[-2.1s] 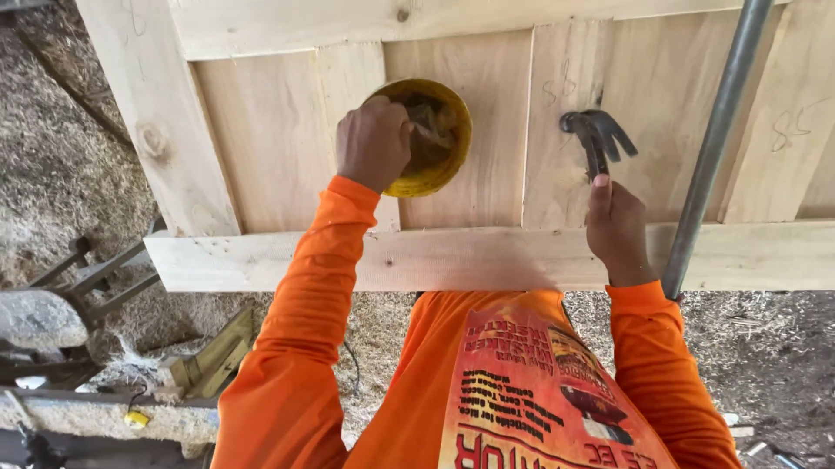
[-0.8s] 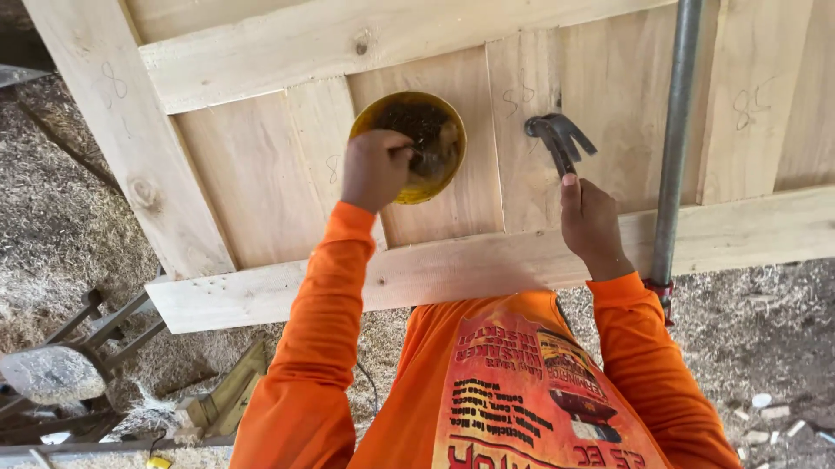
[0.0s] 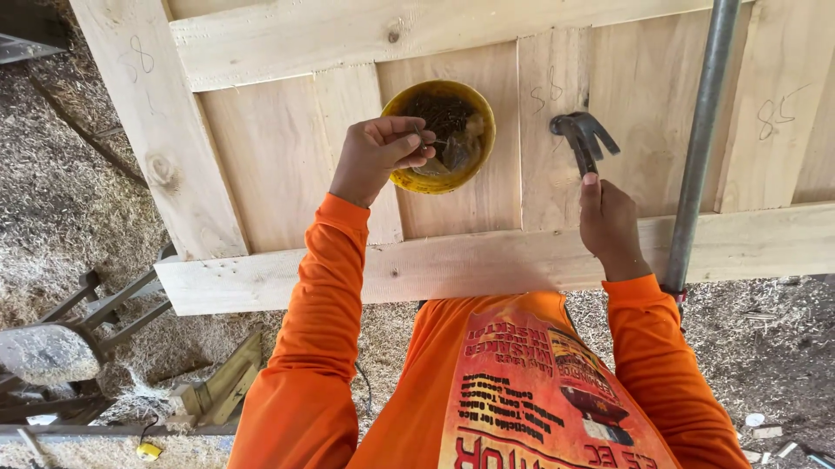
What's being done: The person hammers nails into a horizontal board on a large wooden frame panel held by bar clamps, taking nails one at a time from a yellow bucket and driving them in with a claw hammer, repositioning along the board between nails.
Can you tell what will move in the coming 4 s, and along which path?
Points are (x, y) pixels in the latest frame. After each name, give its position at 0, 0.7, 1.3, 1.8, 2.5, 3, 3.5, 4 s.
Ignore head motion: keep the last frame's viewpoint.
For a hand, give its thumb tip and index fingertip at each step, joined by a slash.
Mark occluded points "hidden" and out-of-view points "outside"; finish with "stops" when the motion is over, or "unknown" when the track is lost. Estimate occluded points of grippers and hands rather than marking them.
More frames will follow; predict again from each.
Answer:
claw hammer: (582, 146) (612, 182) (730, 333) outside (802, 302) (691, 242) (692, 212) (681, 220)
yellow bucket of nails: (437, 135) (438, 139) (403, 79) (331, 169) stops
small nail: (436, 142) hidden hidden hidden hidden hidden hidden (598, 237)
left hand: (414, 137)/(421, 123) (402, 120)/(409, 113) (379, 48)/(375, 38) (756, 215)/(756, 211) (644, 213)/(639, 209) (582, 223)/(581, 221) (591, 228)/(590, 226) (590, 253)/(589, 242)
right hand: (591, 174)/(583, 206) (622, 213)/(601, 243) (743, 363)/(708, 382) (834, 406)/(790, 416) (827, 340)/(796, 359) (700, 283)/(706, 281) (687, 266)/(699, 267) (685, 264)/(681, 239)

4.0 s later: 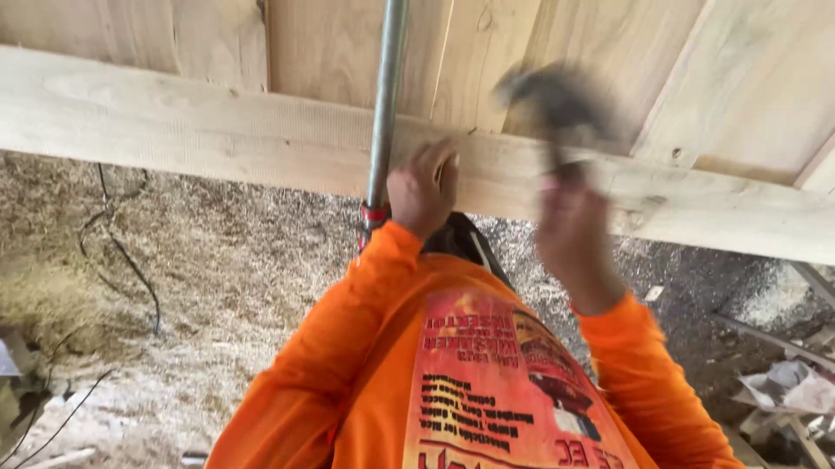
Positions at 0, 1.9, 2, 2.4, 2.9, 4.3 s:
claw hammer: (561, 124) (660, 147) (698, 98) outside outside outside
left hand: (457, 151)/(460, 136) outside outside outside outside outside
right hand: (550, 175)/(553, 150) (641, 187)/(623, 212) (679, 146)/(646, 174) outside outside outside

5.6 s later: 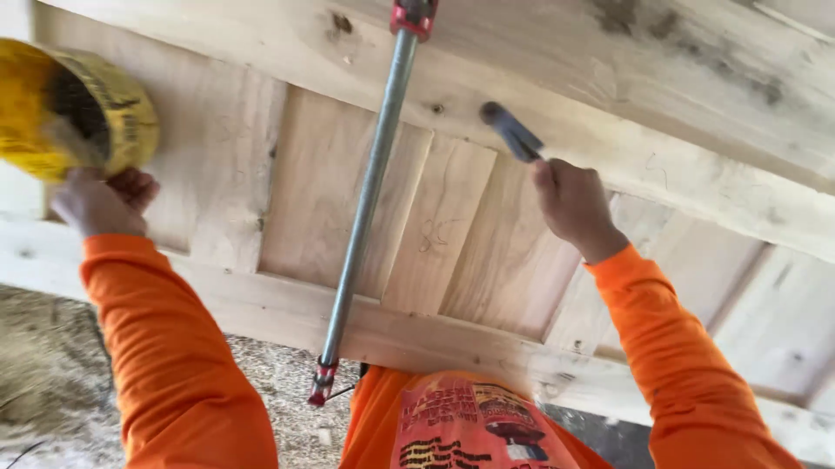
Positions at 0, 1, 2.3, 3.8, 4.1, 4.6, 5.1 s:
claw hammer: (517, 137) (627, 317) (621, 312) (500, 280) (508, 267) (475, 253) (450, 262)
yellow bucket of nails: (76, 112) (335, 134) stops
left hand: (74, 160)/(107, 153) (495, 232)/(474, 199) (448, 186)/(449, 188) (455, 296)/(456, 292) (422, 246)/(422, 243) (420, 243)/(420, 241) (420, 252)/(421, 250)
right hand: (536, 159)/(547, 185) (627, 342)/(596, 356) (623, 336)/(594, 349) (491, 327)/(501, 333) (496, 310)/(503, 321) (476, 298)/(484, 303) (460, 292)/(472, 293)

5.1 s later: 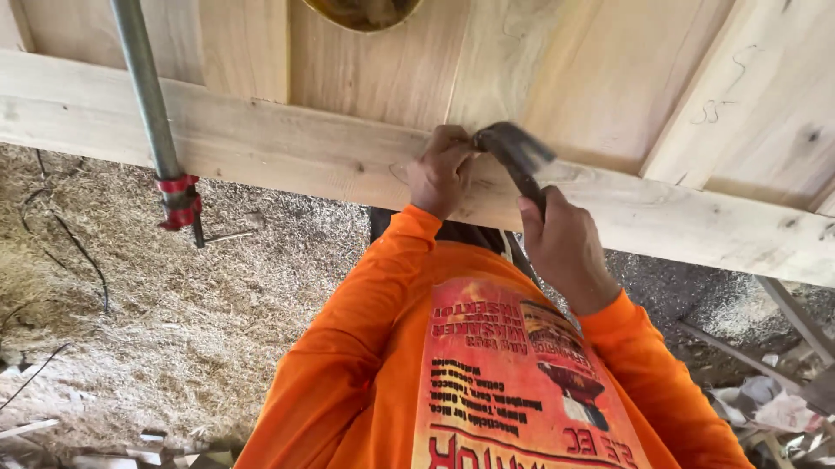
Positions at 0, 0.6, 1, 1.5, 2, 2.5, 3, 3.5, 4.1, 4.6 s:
claw hammer: (517, 159) (582, 149) (561, 182) (560, 181) (584, 169) outside outside outside outside outside
left hand: (472, 152)/(475, 149) (389, 156)/(397, 126) (411, 151)/(417, 141) (429, 144)/(438, 135) outside outside outside outside outside (538, 1)/outside
right hand: (529, 195)/(540, 198) (576, 210)/(576, 215) (544, 224)/(548, 204) (559, 211)/(565, 215) (584, 204)/(585, 218) (754, 43)/(684, 66) outside outside (672, 1)/outside outside

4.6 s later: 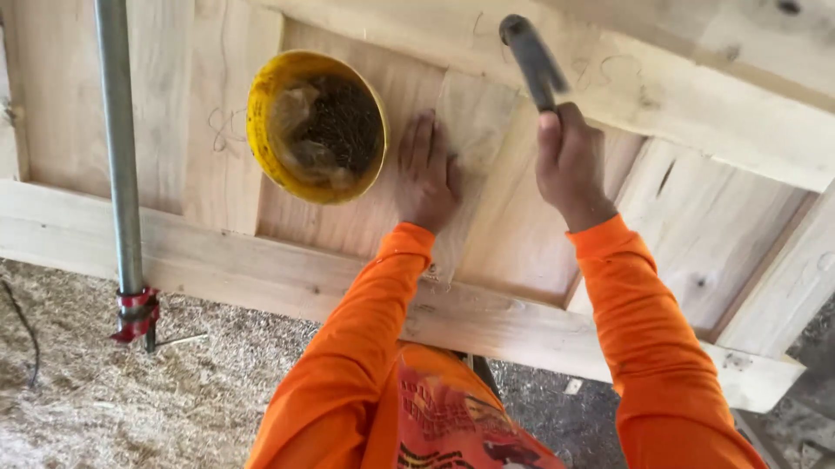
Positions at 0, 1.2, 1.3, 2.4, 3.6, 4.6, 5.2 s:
claw hammer: (535, 65) (518, 222) (521, 250) (504, 263) (511, 265) (531, 321) (499, 311)
small nail: hidden hidden hidden hidden (335, 134) (441, 238) (438, 235)
left hand: (456, 158)/(439, 122) (333, 206)/(333, 195) (277, 171)/(281, 163) (314, 147)/(314, 144) (320, 171)/(324, 175) (443, 274)/(445, 271) (438, 274)/(445, 270)
right hand: (542, 119)/(549, 137) (516, 258)/(503, 277) (520, 283)/(500, 303) (503, 295)/(484, 312) (510, 295)/(491, 314) (529, 354)/(509, 369) (505, 350)/(490, 357)

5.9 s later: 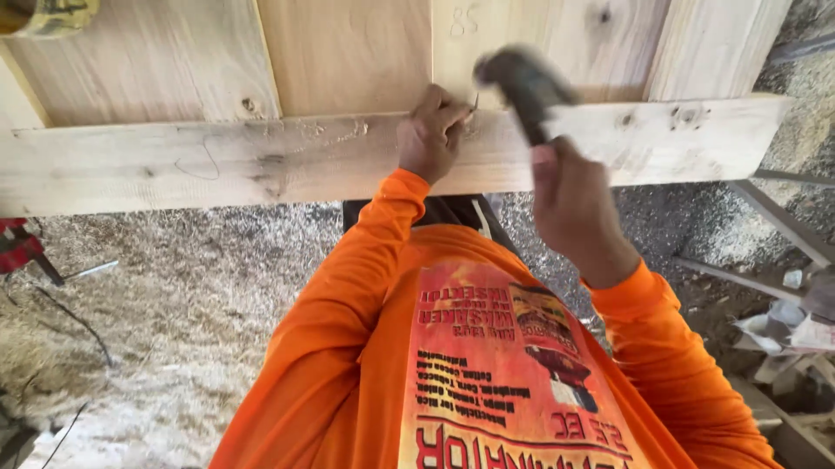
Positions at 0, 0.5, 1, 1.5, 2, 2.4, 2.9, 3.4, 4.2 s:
claw hammer: (526, 98) (527, 111) (539, 117) (578, 122) (544, 165) (645, 137) (722, 78) outside outside
small nail: (476, 102) (502, 125) (528, 148) (554, 171) stops
left hand: (462, 118)/(468, 113) (451, 116)/(442, 106) (451, 129)/(447, 118) (393, 92)/(408, 74) (419, 91)/(415, 84) (480, 109)/(480, 109) outside outside outside
right hand: (534, 148)/(537, 172) (558, 142)/(562, 157) (566, 159)/(570, 175) (565, 178)/(557, 183) (552, 192)/(541, 209) (639, 175)/(608, 195) (723, 114)/(684, 138) outside outside

